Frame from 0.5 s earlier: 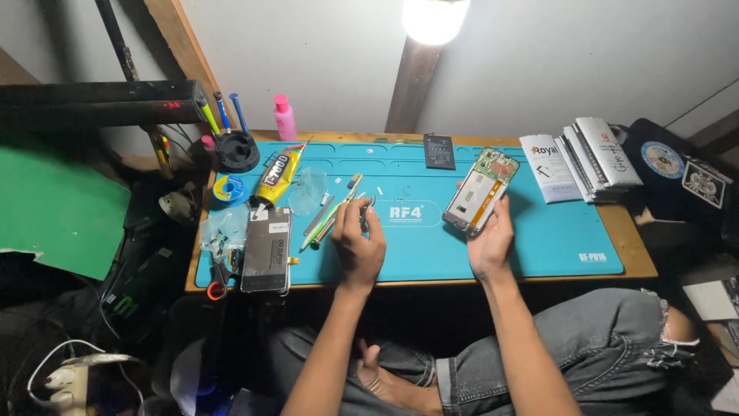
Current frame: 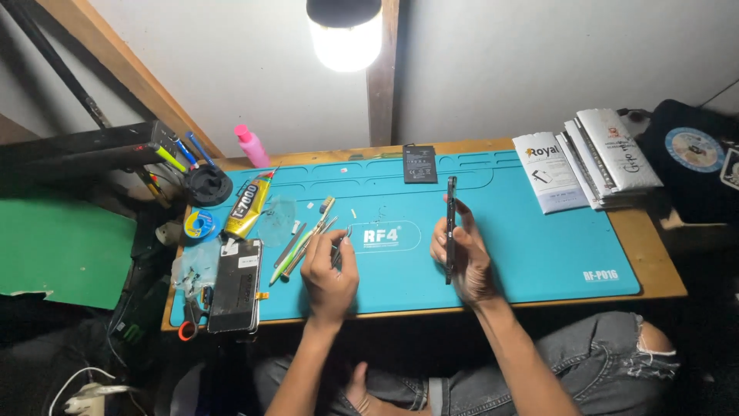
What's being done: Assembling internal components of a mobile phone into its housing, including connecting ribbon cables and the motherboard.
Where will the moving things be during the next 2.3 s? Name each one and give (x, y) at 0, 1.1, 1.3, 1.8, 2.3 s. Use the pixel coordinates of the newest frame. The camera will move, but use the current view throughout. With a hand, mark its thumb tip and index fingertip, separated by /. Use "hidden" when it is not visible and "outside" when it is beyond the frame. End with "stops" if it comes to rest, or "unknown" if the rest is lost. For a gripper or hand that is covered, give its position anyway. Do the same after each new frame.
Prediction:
mobile phone housing: (450, 230) (422, 263) (417, 270) (412, 259) (409, 238)
small dark phone component: (348, 232) (339, 222) (332, 222) (323, 225) hidden
left hand: (343, 239)/(349, 234) (337, 232)/(336, 225) (330, 231)/(329, 223) (324, 237)/(323, 227) (360, 254)/(357, 247)
right hand: (457, 224)/(451, 200) (422, 265)/(418, 233) (415, 271)/(410, 240) (411, 266)/(414, 232) (448, 241)/(428, 227)

